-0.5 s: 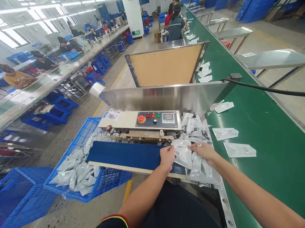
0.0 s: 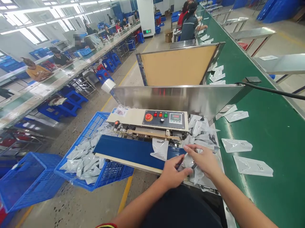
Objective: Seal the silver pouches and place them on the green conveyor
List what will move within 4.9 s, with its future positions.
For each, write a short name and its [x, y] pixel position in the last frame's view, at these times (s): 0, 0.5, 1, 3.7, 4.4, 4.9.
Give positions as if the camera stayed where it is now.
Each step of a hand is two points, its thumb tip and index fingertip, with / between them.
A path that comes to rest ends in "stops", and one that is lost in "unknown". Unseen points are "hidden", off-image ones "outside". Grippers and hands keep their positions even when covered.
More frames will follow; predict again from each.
silver pouch: [189, 161] [192, 154] [166, 147] hidden hidden hidden
silver pouch: [200, 176] [210, 176] [198, 169] hidden hidden hidden
silver pouch: hidden hidden hidden hidden [196, 150] [110, 135]
silver pouch: hidden hidden hidden hidden [206, 174] [194, 162]
silver pouch: hidden hidden hidden hidden [217, 182] [203, 170]
left hand: [187, 164]/[184, 155] [182, 146]/[180, 157] [172, 157]/[171, 153] [146, 155]/[148, 156] [188, 149]/[189, 160] [164, 144]/[162, 145]
right hand: [186, 146]/[188, 147] [194, 149]/[199, 154] [187, 145]/[187, 147] unknown

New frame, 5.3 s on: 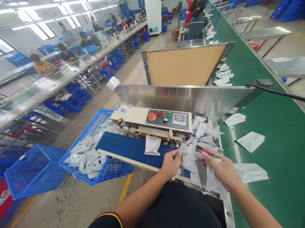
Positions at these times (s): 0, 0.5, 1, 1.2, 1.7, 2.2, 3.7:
silver pouch: [189, 156] [190, 155] [164, 148] [164, 148] [164, 148] [164, 148] hidden
silver pouch: [212, 177] [212, 178] [191, 162] [189, 154] [186, 151] [158, 146] [158, 146]
left hand: [185, 152]/[189, 156] [186, 145]/[183, 154] [183, 160]/[182, 155] [184, 151]/[188, 156] [180, 144]/[180, 150] [170, 155]/[172, 151] [139, 144]/[141, 144]
right hand: [200, 151]/[198, 148] [197, 152]/[200, 158] [189, 146]/[189, 144] [194, 148]/[192, 145] [192, 147]/[193, 152] [212, 137]/[214, 141] unknown

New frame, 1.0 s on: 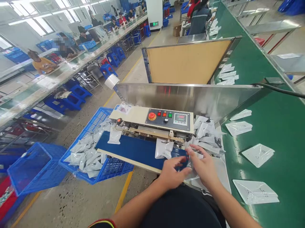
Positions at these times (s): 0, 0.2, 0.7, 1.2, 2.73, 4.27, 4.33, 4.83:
silver pouch: [193, 166] [191, 157] [187, 153] [159, 147] [159, 147] hidden hidden hidden
silver pouch: [238, 128] [238, 128] [238, 128] [238, 128] [238, 128] [261, 159] [255, 158] [202, 165]
silver pouch: [258, 155] [258, 155] [258, 155] [258, 155] [258, 155] [275, 171] [278, 173] [217, 180]
silver pouch: [256, 192] [256, 192] [256, 192] [256, 192] [256, 192] [289, 182] [292, 186] [222, 190]
left hand: [184, 162]/[183, 157] [185, 153]/[189, 158] [180, 145]/[180, 150] [171, 156]/[173, 153] [139, 144]/[141, 144] [180, 159]/[182, 160] [192, 160]/[193, 156] [192, 155]/[193, 163]
right hand: [190, 148]/[190, 145] [196, 150]/[193, 146] [193, 148]/[194, 152] [214, 137]/[215, 142] unknown

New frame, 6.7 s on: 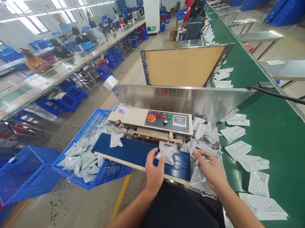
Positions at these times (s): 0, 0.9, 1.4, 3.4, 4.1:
silver pouch: [167, 152] [127, 142] [127, 142] hidden hidden
silver pouch: [199, 175] [182, 155] [155, 147] hidden hidden
silver pouch: hidden hidden [217, 140] [178, 174] [178, 174]
silver pouch: hidden hidden hidden outside [267, 222]
silver pouch: hidden hidden hidden [273, 226] outside
left hand: [168, 156]/[164, 150] [176, 146]/[176, 149] [165, 156]/[166, 154] [226, 206]/[224, 206] [262, 209]/[254, 204]
right hand: [191, 148]/[191, 151] [193, 149]/[193, 154] [222, 139]/[223, 143] outside outside

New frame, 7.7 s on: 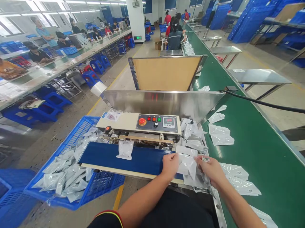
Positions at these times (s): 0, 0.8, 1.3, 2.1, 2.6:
silver pouch: [186, 161] [147, 153] [147, 153] hidden hidden
silver pouch: [203, 174] [182, 160] [182, 159] [151, 151] hidden
left hand: [180, 152]/[178, 164] [182, 159]/[185, 163] [177, 149]/[171, 159] [169, 153]/[169, 151] [253, 221]/[238, 212]
right hand: [192, 157]/[193, 160] [191, 149]/[185, 147] [187, 153]/[190, 157] outside unknown

